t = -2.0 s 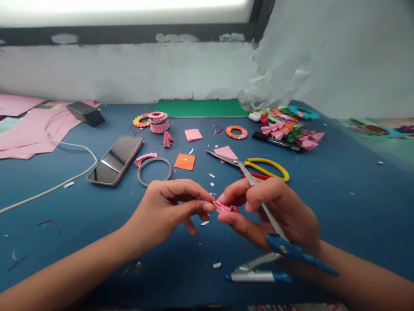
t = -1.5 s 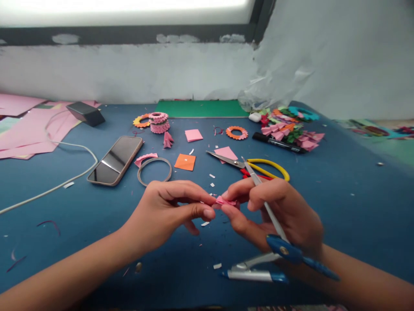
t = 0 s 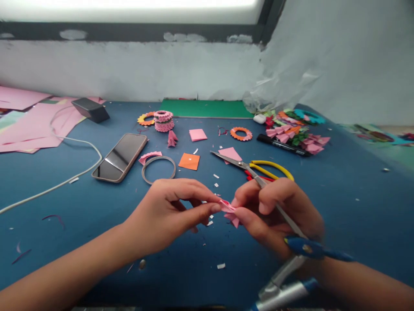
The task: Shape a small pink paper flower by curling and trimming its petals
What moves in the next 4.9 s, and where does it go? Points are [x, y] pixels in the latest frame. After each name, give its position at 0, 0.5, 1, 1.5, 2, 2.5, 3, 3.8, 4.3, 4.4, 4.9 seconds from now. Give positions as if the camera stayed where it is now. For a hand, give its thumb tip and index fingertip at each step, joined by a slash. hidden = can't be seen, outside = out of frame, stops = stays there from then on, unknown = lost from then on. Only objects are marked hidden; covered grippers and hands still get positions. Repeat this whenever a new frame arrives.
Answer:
small pink paper flower: [230, 213] [229, 207] [220, 197] [218, 195] [228, 211] [229, 209] [228, 207] [233, 210] [231, 206] stops
blue and silver drawing compass: [299, 246] [304, 236] [301, 230] [242, 194] [214, 174] stops
left hand: [219, 207]/[225, 212] [222, 209]/[225, 197] [220, 194]/[219, 189] [215, 194]/[217, 190] [216, 210]/[228, 214] [215, 205]/[230, 212] [220, 207]/[226, 209] [232, 219]/[229, 215] [223, 205]/[224, 203] [222, 202]/[223, 202] [229, 213]/[227, 192]
right hand: [239, 210]/[263, 216] [239, 202]/[262, 205] [237, 198]/[249, 197] [238, 178]/[227, 169] [243, 198]/[230, 200] [237, 223]/[234, 206] [234, 213]/[226, 203] [235, 213]/[240, 201] [235, 212]/[230, 194] [235, 213]/[230, 196] [237, 215]/[240, 205]

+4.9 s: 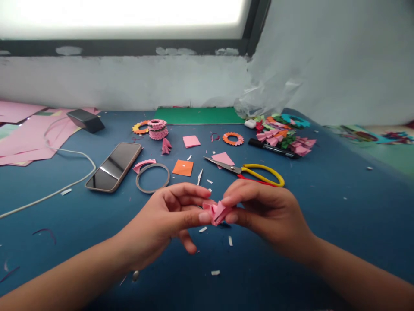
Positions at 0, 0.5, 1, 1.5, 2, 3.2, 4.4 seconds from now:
small pink paper flower: [217, 212] [214, 221] [214, 222] [212, 225] [211, 218] [210, 218] [209, 210]
left hand: [215, 218]/[214, 197] [214, 218]/[215, 207] [217, 224]/[215, 216] [218, 224]/[216, 218] [216, 220]/[217, 216] [214, 217]/[221, 213] [203, 211]/[216, 203]
right hand: [223, 219]/[223, 210] [222, 225]/[217, 218] [224, 230]/[217, 225] [220, 230]/[217, 226] [213, 222]/[212, 220] [213, 220]/[212, 221] [213, 210]/[213, 208]

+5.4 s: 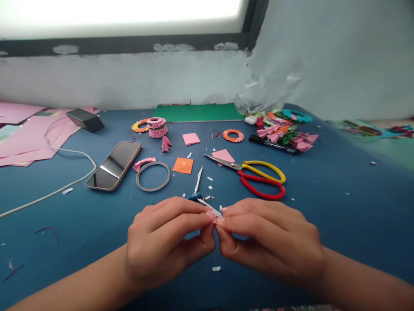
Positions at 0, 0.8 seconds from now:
left hand: [212, 222]/[220, 228] [210, 205]/[213, 205]
right hand: [221, 228]/[220, 240] [216, 211]/[215, 210]

